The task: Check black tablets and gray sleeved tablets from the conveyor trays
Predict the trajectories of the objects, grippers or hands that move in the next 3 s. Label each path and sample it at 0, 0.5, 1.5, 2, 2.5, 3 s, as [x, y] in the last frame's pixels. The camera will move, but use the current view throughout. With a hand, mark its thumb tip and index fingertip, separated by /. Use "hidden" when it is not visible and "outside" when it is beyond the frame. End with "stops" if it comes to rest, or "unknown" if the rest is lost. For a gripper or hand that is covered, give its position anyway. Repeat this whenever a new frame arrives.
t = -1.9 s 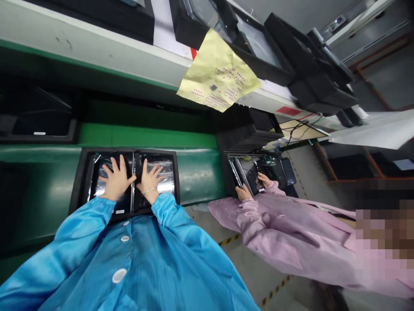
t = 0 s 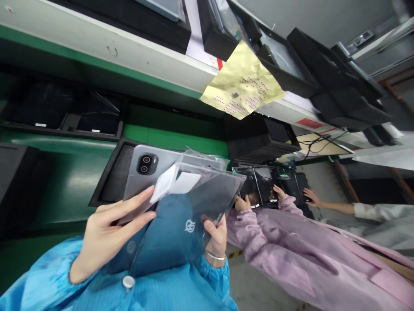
gray tablet in clear sleeve: [188, 221] [189, 225] [190, 230] stops
right hand: [199, 219]/[206, 203] [201, 224]/[208, 214] [202, 229]/[209, 220] [200, 230]/[207, 220] [200, 229]/[206, 220] [200, 227]/[205, 214]

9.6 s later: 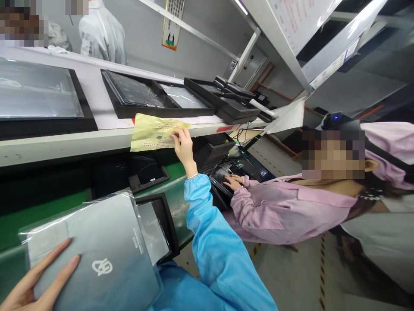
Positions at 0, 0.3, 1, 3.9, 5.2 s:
gray tablet in clear sleeve: hidden [114, 264] [131, 279] [35, 105] [35, 105]
gray tablet in clear sleeve: [153, 232] [153, 232] hidden [121, 306] outside
right hand: [172, 132]/[172, 136] [136, 186]/[141, 188] [91, 241]/[100, 242] [161, 301]/[153, 291] [164, 292]/[141, 304]

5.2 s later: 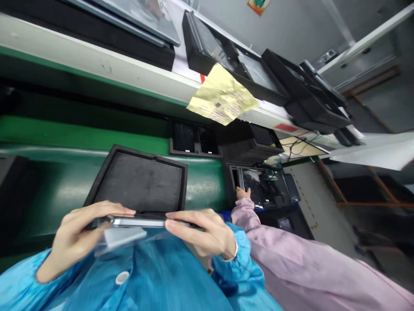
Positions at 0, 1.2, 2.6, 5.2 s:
gray tablet in clear sleeve: [142, 232] [153, 220] [160, 218] [189, 211]
left hand: [109, 216]/[126, 215] [129, 205]/[153, 196] [135, 210]/[158, 181] [152, 216]/[178, 197]
right hand: [183, 229]/[164, 226] [196, 179]/[194, 177] [197, 175]/[196, 173] [211, 167]/[210, 165]

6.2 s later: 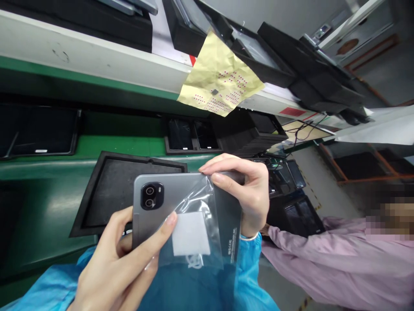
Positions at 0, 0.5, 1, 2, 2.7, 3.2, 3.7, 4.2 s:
gray tablet in clear sleeve: [186, 244] [183, 250] [186, 257] stops
right hand: [205, 174]/[204, 174] [207, 176]/[206, 176] [211, 182]/[211, 182] [202, 180]/[200, 179] [203, 182]/[201, 181] stops

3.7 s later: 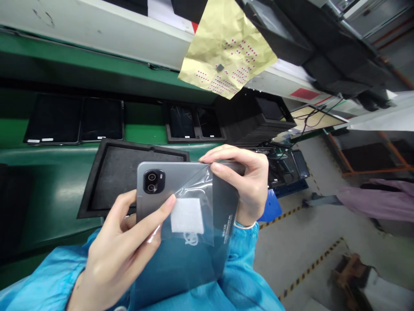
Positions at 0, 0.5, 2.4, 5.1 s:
gray tablet in clear sleeve: [184, 232] [184, 233] [181, 218] hidden
right hand: [206, 164]/[204, 162] [204, 165]/[202, 163] [206, 169]/[203, 165] [231, 54]/[230, 53]

